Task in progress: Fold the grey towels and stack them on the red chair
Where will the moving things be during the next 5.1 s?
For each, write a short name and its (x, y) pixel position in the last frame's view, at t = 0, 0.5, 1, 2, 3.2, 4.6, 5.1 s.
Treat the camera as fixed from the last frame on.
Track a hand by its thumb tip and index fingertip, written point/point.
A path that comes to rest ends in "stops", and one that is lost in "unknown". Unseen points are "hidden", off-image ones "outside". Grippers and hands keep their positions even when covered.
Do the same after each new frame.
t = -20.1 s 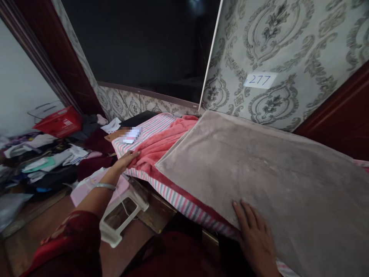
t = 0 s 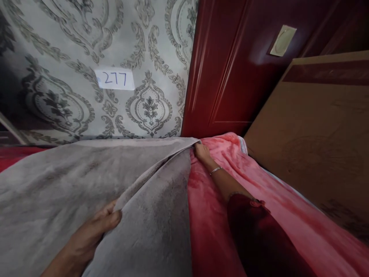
grey towel: (112, 196) (109, 206) (100, 263) (97, 242) (128, 209) (137, 209) (118, 224)
left hand: (123, 212)/(135, 195) (142, 246)/(155, 220) outside (145, 238)/(148, 209) (120, 163)/(120, 154) (85, 186)/(74, 198) (94, 214)/(110, 207)
right hand: (196, 147)/(193, 144) (196, 155)/(193, 146) (237, 192)/(220, 200) outside/(286, 259) (194, 157)/(196, 149) (181, 161)/(183, 153) (180, 161)/(182, 153)

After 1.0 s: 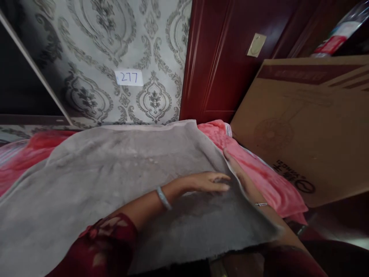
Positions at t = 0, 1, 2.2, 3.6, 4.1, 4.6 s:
grey towel: (133, 189) (125, 188) (141, 173) (148, 173) (140, 172) (151, 173)
left hand: (231, 193)/(232, 183) (156, 181)/(157, 168) (133, 142)/(132, 136) (113, 154)/(107, 161) (133, 155)/(138, 157) (90, 144)/(88, 147)
right hand: (214, 153)/(204, 162) (250, 199)/(241, 191) (188, 138)/(190, 132) (178, 142)/(180, 137) stops

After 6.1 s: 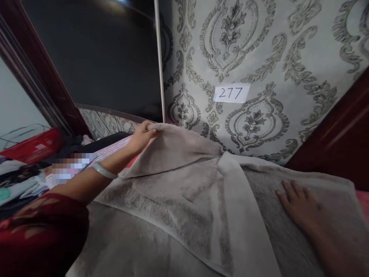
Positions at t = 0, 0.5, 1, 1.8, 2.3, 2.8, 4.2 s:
grey towel: (208, 212) (212, 205) (213, 213) (210, 222) (210, 222) (213, 215) (209, 208)
left hand: (157, 133)/(157, 130) (161, 141)/(167, 140) (165, 139)/(164, 135) (187, 157)/(186, 152) (209, 232)/(216, 227) (171, 122)/(167, 124) (170, 137)/(168, 136)

